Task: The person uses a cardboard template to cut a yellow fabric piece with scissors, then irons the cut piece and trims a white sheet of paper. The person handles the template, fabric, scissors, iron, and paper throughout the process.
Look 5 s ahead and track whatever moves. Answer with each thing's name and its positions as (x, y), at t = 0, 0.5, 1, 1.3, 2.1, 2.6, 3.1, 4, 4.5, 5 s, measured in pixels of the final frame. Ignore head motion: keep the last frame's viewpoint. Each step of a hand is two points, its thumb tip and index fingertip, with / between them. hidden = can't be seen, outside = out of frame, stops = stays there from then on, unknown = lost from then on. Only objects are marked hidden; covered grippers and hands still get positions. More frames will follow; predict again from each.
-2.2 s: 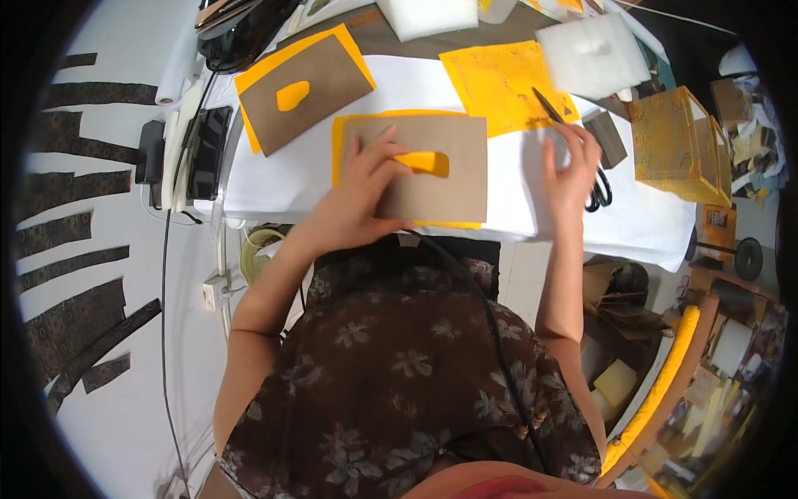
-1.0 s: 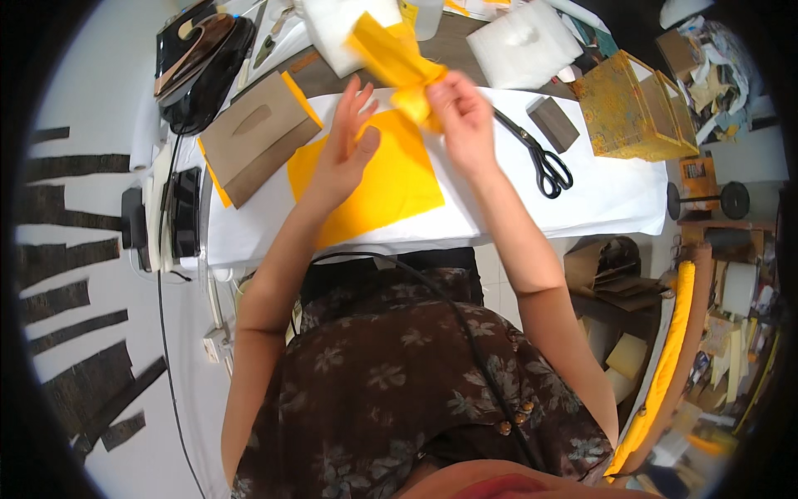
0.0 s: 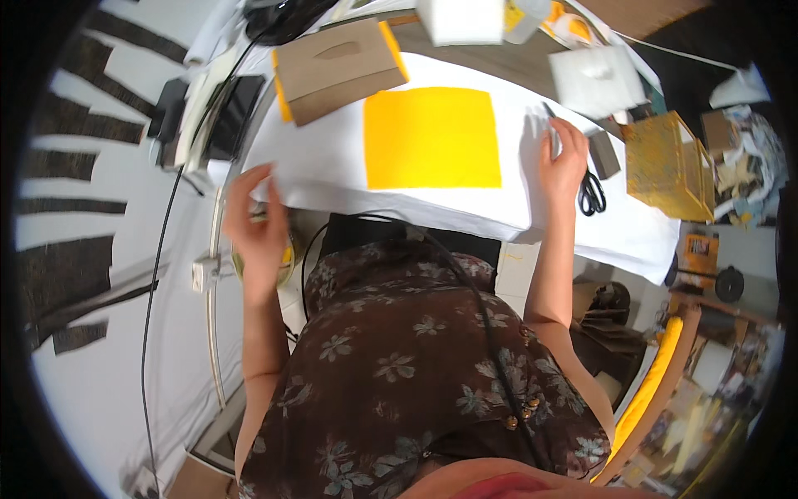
rectangular yellow fabric piece: (431, 138) (474, 135) stops
black and copper iron: outside outside outside outside (499, 141) (466, 140) (456, 136) (489, 146) (525, 135) (518, 94)
left hand: (270, 183)/(268, 167) (490, 165)/(502, 133) (413, 137)/(421, 118) (420, 151)/(427, 126) (386, 123)/(403, 112) (388, 125)/(403, 113) (387, 125)/(402, 113) (435, 126)/(437, 103) (444, 138)/(435, 97) (439, 136)/(432, 95)
right hand: (548, 136)/(551, 122) (592, 170)/(595, 161) outside outside (507, 101)/(521, 73) (464, 96)/(481, 79) (450, 87)/(470, 74) (493, 98)/(508, 86) (526, 120)/(532, 96) (513, 75)/(531, 64)

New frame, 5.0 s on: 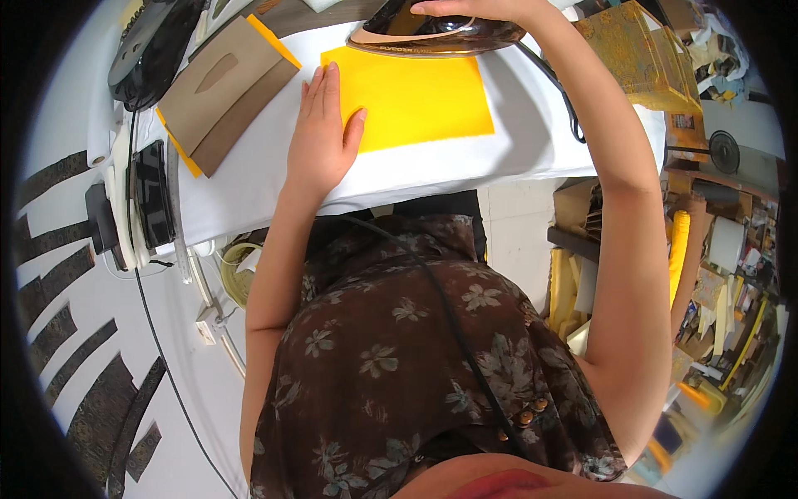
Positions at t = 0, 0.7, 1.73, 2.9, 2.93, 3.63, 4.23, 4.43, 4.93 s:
black and copper iron: (436, 27) (450, 100) (507, 93) (140, 26) (147, 6) (150, 15) (138, 11) stops
roll of white paper: (100, 119) (100, 119) (100, 119) (100, 119) (100, 119) (101, 85) (63, 117) hidden (100, 150)
left hand: (360, 111)/(333, 70) (341, 108)/(334, 72) (341, 109)/(338, 74) (186, 150)/(177, 146) (171, 153)/(164, 149) (111, 104)/(93, 112) (69, 111)/(56, 120) unknown
right hand: (420, 11)/outside (449, 103)/(469, 60) (518, 45)/(525, 31) unknown

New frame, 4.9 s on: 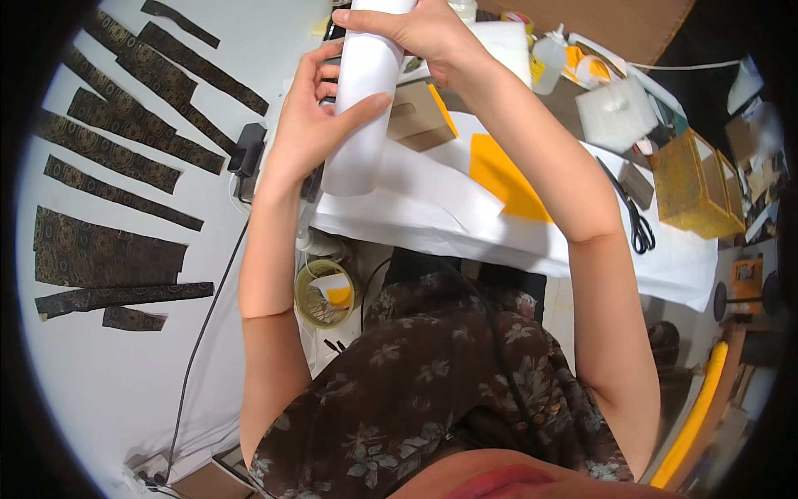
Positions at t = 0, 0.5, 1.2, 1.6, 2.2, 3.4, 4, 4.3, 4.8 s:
roll of white paper: (367, 87) (418, 121) (418, 101) (421, 104) (484, 116) (328, 112) (305, 138) (390, 145) (425, 166)
left hand: (368, 88)/(349, 54) (431, 104)/(419, 74) (419, 80)/(392, 44) (431, 87)/(418, 48) (435, 49)/(418, 11) (287, 120)/(328, 95) (261, 144)/(305, 121) (365, 112)/(394, 108) (453, 156)/(447, 138)
right hand: (345, 13)/(348, 5) (434, 13)/(424, 13) (446, 12)/(456, 2) outside outside (425, 132)/(403, 70) (529, 138)/(525, 129) (647, 134)/(657, 130) (588, 203)/(593, 198)

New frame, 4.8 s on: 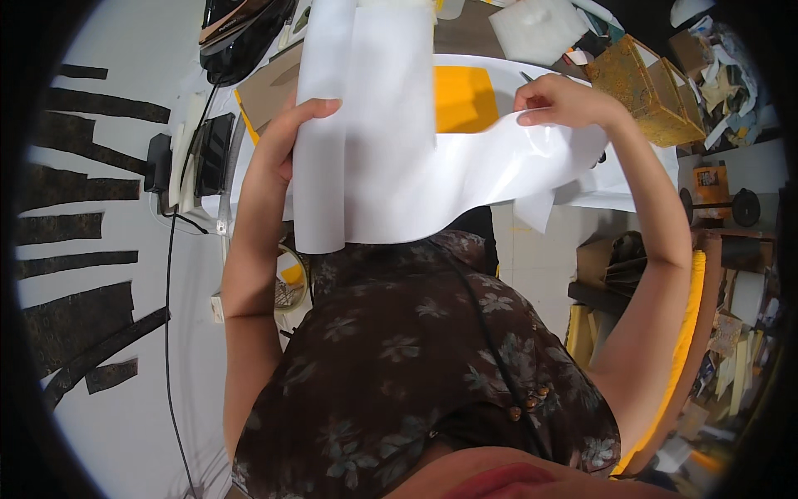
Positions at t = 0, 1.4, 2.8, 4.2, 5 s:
rectangular yellow fabric piece: (461, 100) (571, 108) (542, 63) (412, 80) (418, 85)
roll of white paper: (323, 122) (338, 130) (387, 128) (334, 131) (334, 131)
left hand: (336, 103)/(336, 86) (348, 121)/(332, 111) (394, 122)/(373, 93) (392, 145)/(398, 114) (388, 157)/(399, 128)
right hand: (522, 122)/(527, 115) (565, 119)/(584, 94) (579, 64)/(581, 50) (437, 136)/(458, 109) (444, 146)/(448, 117)

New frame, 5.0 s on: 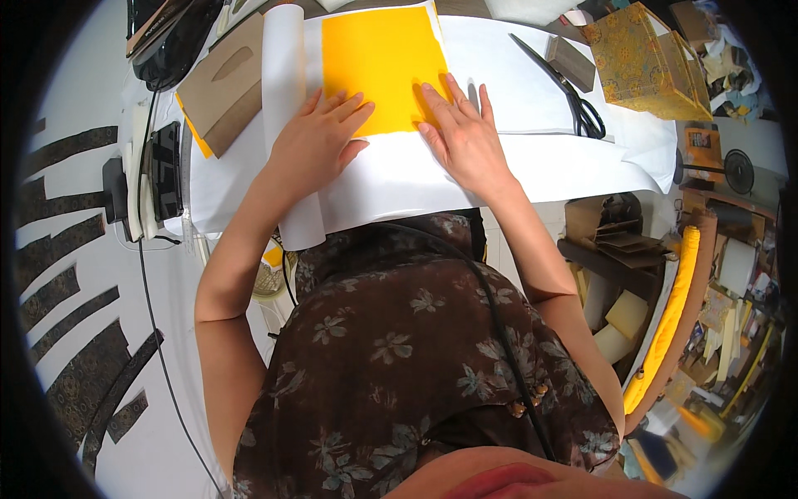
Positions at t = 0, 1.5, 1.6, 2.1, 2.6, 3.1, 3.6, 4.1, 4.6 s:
rectangular yellow fabric piece: (385, 70) (393, 106) (393, 97) (374, 85) (380, 82) (385, 79) stops
left hand: (359, 142)/(369, 107) (331, 93)/(338, 82) (338, 52)/(343, 40) (341, 53)/(343, 25) (372, 91)/(371, 54) stops
right hand: (423, 124)/(427, 90) (480, 66)/(475, 62) (472, 27)/(466, 28) (425, 36)/(425, 27) (412, 70)/(412, 33) (415, 66)/(414, 31) (434, 8)/(448, 15) (457, 20)/(467, 31) (584, 168)/(586, 157)

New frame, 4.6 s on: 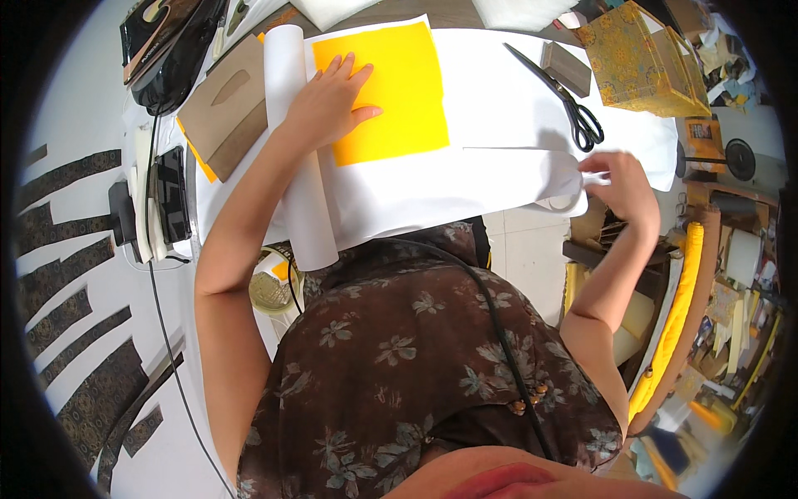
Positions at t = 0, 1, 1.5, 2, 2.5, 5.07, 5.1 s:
black and copper iron: (157, 37) (157, 37) (157, 37) (157, 37) (157, 37) (385, 63) (392, 67)
roll of white paper: (295, 147) (294, 148) (294, 148) (279, 153) (269, 156) (278, 146) (278, 146)
left hand: (372, 110)/(366, 68) (374, 112)/(367, 68) (348, 114)/(351, 76) (301, 131)/(310, 103) (306, 130)/(307, 103) (364, 127)/(351, 76) (365, 127)/(350, 73)
right hand: (581, 170)/(582, 159) (408, 117)/(411, 80) (479, 75)/(474, 59) (456, 68)/(448, 57) (499, 49)/(492, 41) outside outside

